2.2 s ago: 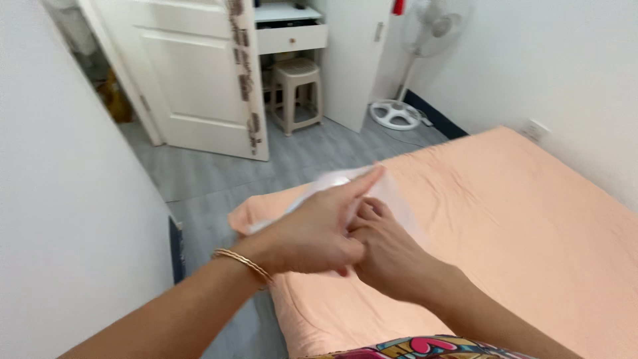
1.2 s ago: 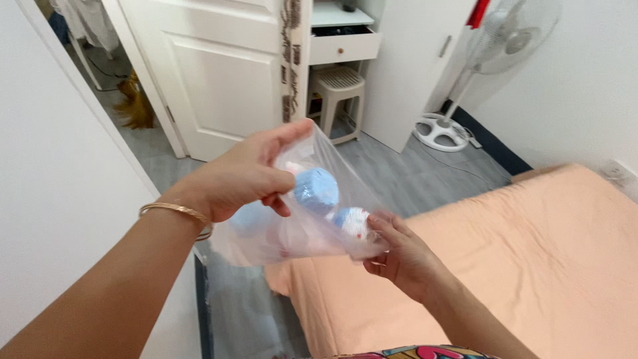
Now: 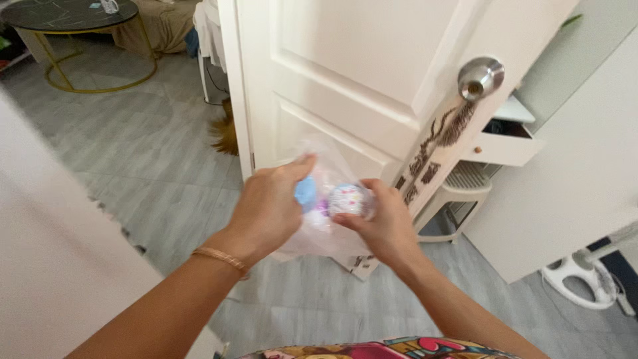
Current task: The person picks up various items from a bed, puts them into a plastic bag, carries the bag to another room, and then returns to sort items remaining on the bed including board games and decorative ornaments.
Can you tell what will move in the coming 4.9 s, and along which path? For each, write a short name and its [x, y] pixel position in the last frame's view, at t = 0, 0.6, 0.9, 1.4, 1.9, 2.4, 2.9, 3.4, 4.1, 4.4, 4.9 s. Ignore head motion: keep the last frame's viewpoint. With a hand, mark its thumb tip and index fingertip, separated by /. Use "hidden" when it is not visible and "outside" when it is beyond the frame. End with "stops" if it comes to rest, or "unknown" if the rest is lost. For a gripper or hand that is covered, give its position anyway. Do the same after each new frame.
translucent plastic bag of cupcake ornaments: [317, 207] [225, 134] [184, 126] [106, 103] [51, 51] [5, 27] outside outside outside outside outside
left hand: [289, 196]/[313, 157] [206, 110]/[199, 87] [146, 91]/[131, 77] [49, 82]/[24, 78] outside outside outside outside outside outside outside
right hand: [337, 218]/[363, 182] [247, 128]/[261, 108] [217, 89]/[218, 95] [126, 53]/[124, 54] [63, 7]/[61, 9] outside outside outside outside outside outside

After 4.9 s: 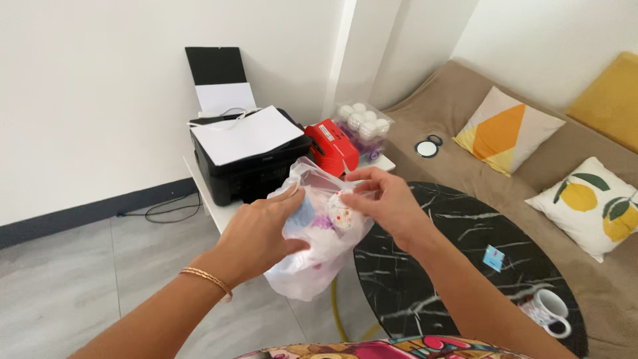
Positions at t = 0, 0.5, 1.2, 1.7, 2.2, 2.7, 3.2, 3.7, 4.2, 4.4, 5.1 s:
translucent plastic bag of cupcake ornaments: [314, 229] [295, 151] [290, 105] [252, 83] [252, 95] [274, 103] [275, 106] [274, 113] [265, 112] [265, 112] hidden
left hand: [305, 249]/[303, 187] [273, 171]/[285, 147] [264, 136]/[277, 121] [236, 119]/[248, 103] [247, 130]/[253, 122] [252, 135]/[256, 134] [261, 135]/[277, 129] [262, 146]/[273, 147] [280, 136]/[289, 122] [291, 129]/[300, 109] [380, 187]/[411, 146]
right hand: [344, 200]/[345, 179] [323, 146]/[326, 142] [322, 84]/[318, 74] [274, 67]/[271, 57] [273, 95]/[270, 88] [291, 138]/[287, 128] [289, 146]/[284, 136] [292, 150]/[289, 142] [298, 142]/[297, 127] [305, 141]/[310, 127] [400, 231]/[443, 210]

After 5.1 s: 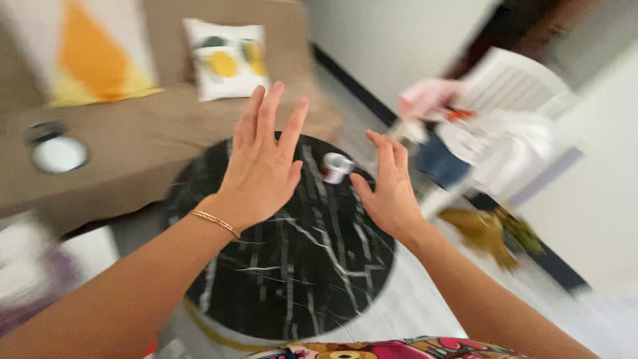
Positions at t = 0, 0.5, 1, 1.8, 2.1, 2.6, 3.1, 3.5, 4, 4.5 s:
left hand: [297, 164]/[303, 100] [530, 288]/[614, 261] [564, 295]/[622, 255] [556, 262]/[625, 235] [567, 264]/[632, 236] [561, 255]/[630, 230] [566, 243]/[635, 224] [583, 235]/outside [625, 217]/outside outside
right hand: [356, 176]/[372, 130] outside outside outside outside outside outside outside outside outside

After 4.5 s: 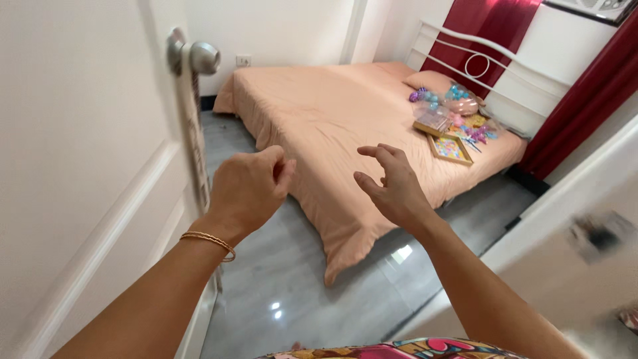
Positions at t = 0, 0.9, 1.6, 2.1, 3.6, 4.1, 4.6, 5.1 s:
left hand: [293, 161]/[278, 174] [418, 60]/[416, 44] [518, 76]/[521, 64] [553, 60]/[555, 50] [518, 71]/[516, 65] [497, 71]/[493, 67] [491, 75]/[485, 70] [493, 85]/[482, 82]
right hand: [356, 175]/[361, 151] [380, 98]/[364, 101] [474, 91]/[461, 94] [509, 82]/[498, 84] [528, 90]/[527, 90] [519, 82]/[517, 82] [516, 79]/[514, 81] [510, 81]/[509, 83]

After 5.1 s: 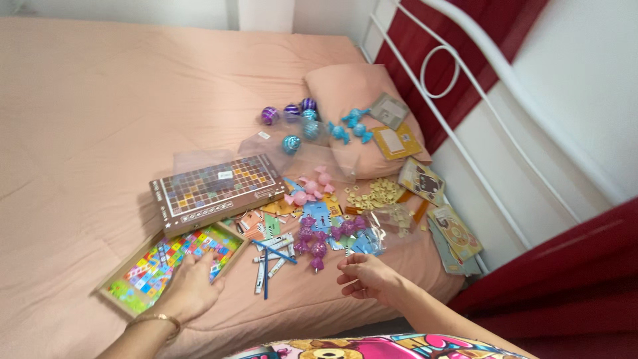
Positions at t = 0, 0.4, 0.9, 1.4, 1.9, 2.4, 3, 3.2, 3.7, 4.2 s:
brown wooden word game case: [219, 191] [219, 191] [219, 191] [218, 201] [215, 187] [184, 185] [187, 168] [202, 179] [135, 269] [15, 330]
left hand: [223, 280]/[212, 252] [199, 265]/[192, 268] [175, 246]/[171, 255] [177, 235]/[182, 251] [174, 201]/[178, 206] [115, 193]/[122, 200] [30, 174]/[50, 179] [116, 202]/[144, 201] [182, 275]/[187, 276] [14, 350]/outside
right hand: [343, 267]/[342, 269] [331, 272]/[331, 274] [298, 272]/[299, 277] [274, 274]/[276, 278] [275, 272]/[276, 275] [280, 254]/[281, 256] [295, 189]/[284, 197] [296, 196]/[286, 205] [219, 254]/[216, 257] [287, 298]/[290, 283]

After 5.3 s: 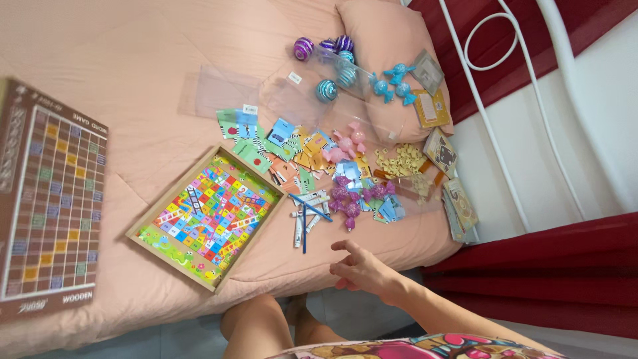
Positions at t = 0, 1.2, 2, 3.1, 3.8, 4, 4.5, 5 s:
brown wooden word game case: [50, 199] [32, 214] stops
purple candy-shaped ornament: [379, 190] [379, 190] [385, 200] [388, 155] [389, 166] stops
clear plastic packaging box: [417, 193] [417, 193] [417, 193] [417, 193] [422, 205] [416, 196] [418, 187] [412, 177]
left hand: [32, 240]/[23, 229] [272, 212]/[267, 186] [373, 198]/[366, 177] [395, 195]/[381, 170] [389, 200]/[380, 176] [389, 197]/[381, 176] [384, 194]/[372, 177] [387, 189]/[377, 170]
right hand: [332, 269]/[332, 250] [403, 222]/[397, 217] [402, 213]/[393, 203] [410, 202]/[398, 186] [418, 202]/[406, 216] [416, 208]/[412, 215] [418, 194]/[413, 194] [423, 186]/[425, 184]

